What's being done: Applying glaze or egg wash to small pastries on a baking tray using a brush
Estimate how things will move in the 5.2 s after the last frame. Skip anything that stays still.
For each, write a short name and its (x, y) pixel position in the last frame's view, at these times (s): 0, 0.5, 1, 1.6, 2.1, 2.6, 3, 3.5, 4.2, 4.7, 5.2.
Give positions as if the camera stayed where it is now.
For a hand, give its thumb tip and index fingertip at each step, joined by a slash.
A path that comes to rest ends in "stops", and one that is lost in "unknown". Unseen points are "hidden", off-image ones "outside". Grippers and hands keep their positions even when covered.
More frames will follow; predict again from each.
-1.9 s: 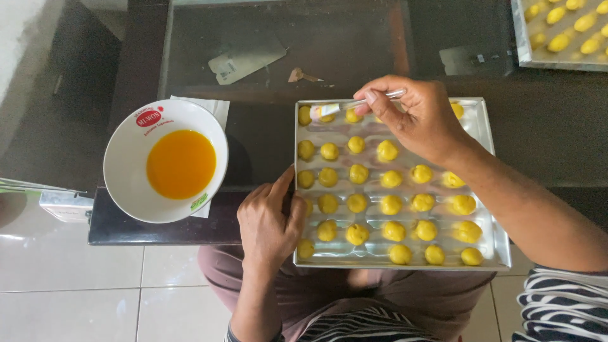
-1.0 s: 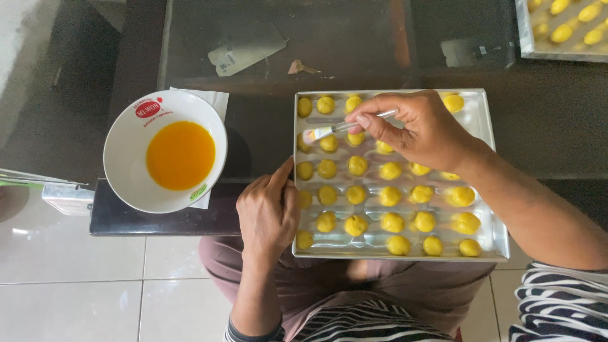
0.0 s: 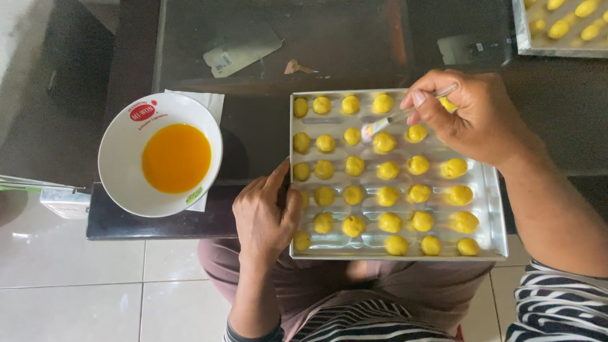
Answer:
small brush with clear handle: (409, 111) (396, 119) (419, 121) (446, 111) (452, 115) (488, 98) (469, 98) (488, 96) (486, 123) (448, 128) (454, 127)
right hand: (415, 96)/(408, 108) (406, 111)/(392, 117) (423, 107)/(417, 119) (450, 96)/(446, 102) (460, 86)/(461, 93) (488, 62)/(498, 91) (464, 73)/(471, 86) (486, 64)/(490, 85) (479, 96)/(486, 114) (440, 112)/(439, 115) (444, 108)/(449, 118)

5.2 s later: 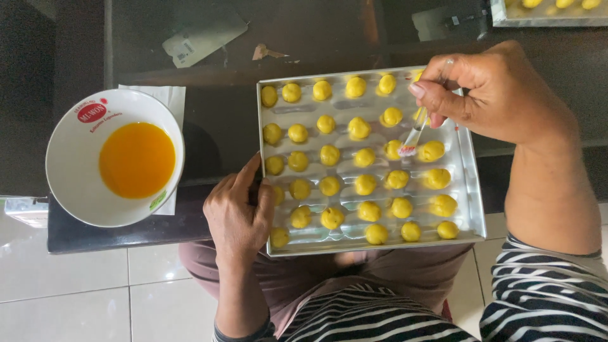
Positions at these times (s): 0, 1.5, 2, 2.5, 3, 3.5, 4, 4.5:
small brush with clear handle: (427, 109) (377, 122) (378, 128) (347, 137) (340, 155) (326, 158) (324, 189) (345, 178)
right hand: (415, 89)/(421, 100) (376, 114)/(379, 112) (376, 113)/(378, 121) (354, 142)/(348, 136) (349, 159)/(338, 159) (334, 164)/(320, 159) (337, 201)/(313, 191) (351, 181)/(337, 181)

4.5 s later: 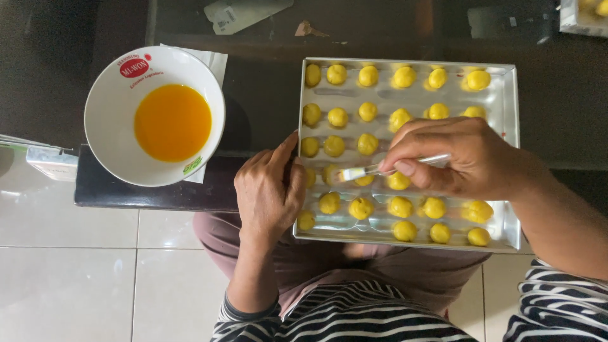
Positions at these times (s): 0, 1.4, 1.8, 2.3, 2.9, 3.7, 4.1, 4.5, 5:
small brush with clear handle: (392, 167) (433, 146) (447, 136) (449, 154) (460, 146) (515, 134) (514, 163) (506, 152) (480, 170)
right hand: (400, 171)/(381, 170) (430, 132)/(430, 141) (443, 113)/(447, 135) (432, 137)/(447, 144) (445, 133)/(452, 133) (497, 120)/(501, 129) (502, 165)/(496, 161) (494, 157)/(479, 151) (483, 179)/(466, 176)

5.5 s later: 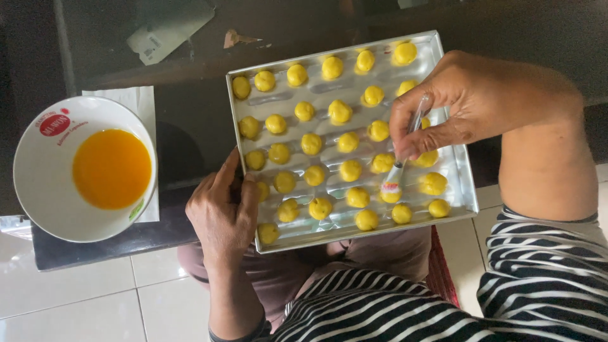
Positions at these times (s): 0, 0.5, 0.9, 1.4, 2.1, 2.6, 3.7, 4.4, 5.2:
small brush with clear handle: (408, 144) (401, 151) (464, 159) (507, 164) (519, 223) (505, 227) (442, 201) (446, 194) (436, 219)
left hand: (245, 181)/(240, 151) (243, 182)/(237, 152) (242, 185)/(238, 152) (239, 189)/(236, 154) (238, 192)/(234, 153) (237, 187)/(232, 151) (237, 188)/(227, 147) stops
right hand: (407, 158)/(398, 153) (404, 160)/(391, 153) (450, 169)/(449, 165) (509, 144)/(499, 162) (527, 219)/(505, 214) (512, 224)/(493, 220) (445, 195)/(432, 193) (448, 181)/(440, 184) (438, 224)/(430, 212)

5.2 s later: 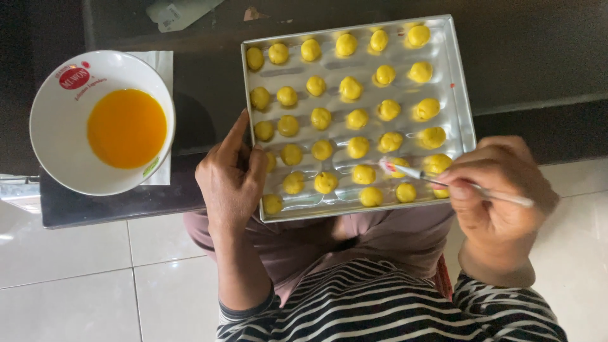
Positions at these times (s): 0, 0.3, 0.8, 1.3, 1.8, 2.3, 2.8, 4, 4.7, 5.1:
small brush with clear handle: (456, 184) (423, 192) (441, 196) (417, 195) (375, 188) (368, 209) (337, 195) (315, 183) (351, 178) (367, 168)
right hand: (459, 185)/(448, 180) (425, 190)/(414, 190) (445, 195)/(432, 192) (418, 193)/(407, 196) (372, 196)/(366, 186) (368, 215)/(360, 206) (349, 203)/(338, 198) (321, 186)/(309, 183) (362, 181)/(349, 182) (381, 175)/(367, 173)

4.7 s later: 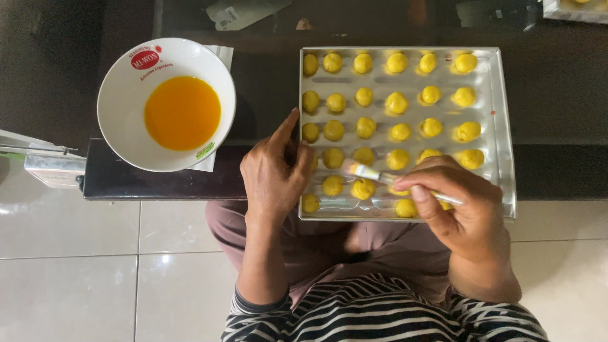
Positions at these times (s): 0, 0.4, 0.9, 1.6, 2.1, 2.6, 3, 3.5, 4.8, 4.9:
small brush with clear handle: (402, 183) (416, 177) (460, 177) (518, 188) (554, 191) (537, 159) (546, 158) (492, 150) (407, 119) (382, 124)
right hand: (416, 187)/(397, 188) (432, 185)/(413, 182) (480, 177)/(455, 177) (545, 187)/(516, 188) (588, 188)/(552, 191) (566, 159)/(535, 162) (577, 154)/(548, 158) (513, 146)/(490, 153) (413, 119)/(402, 118) (389, 130)/(375, 122)

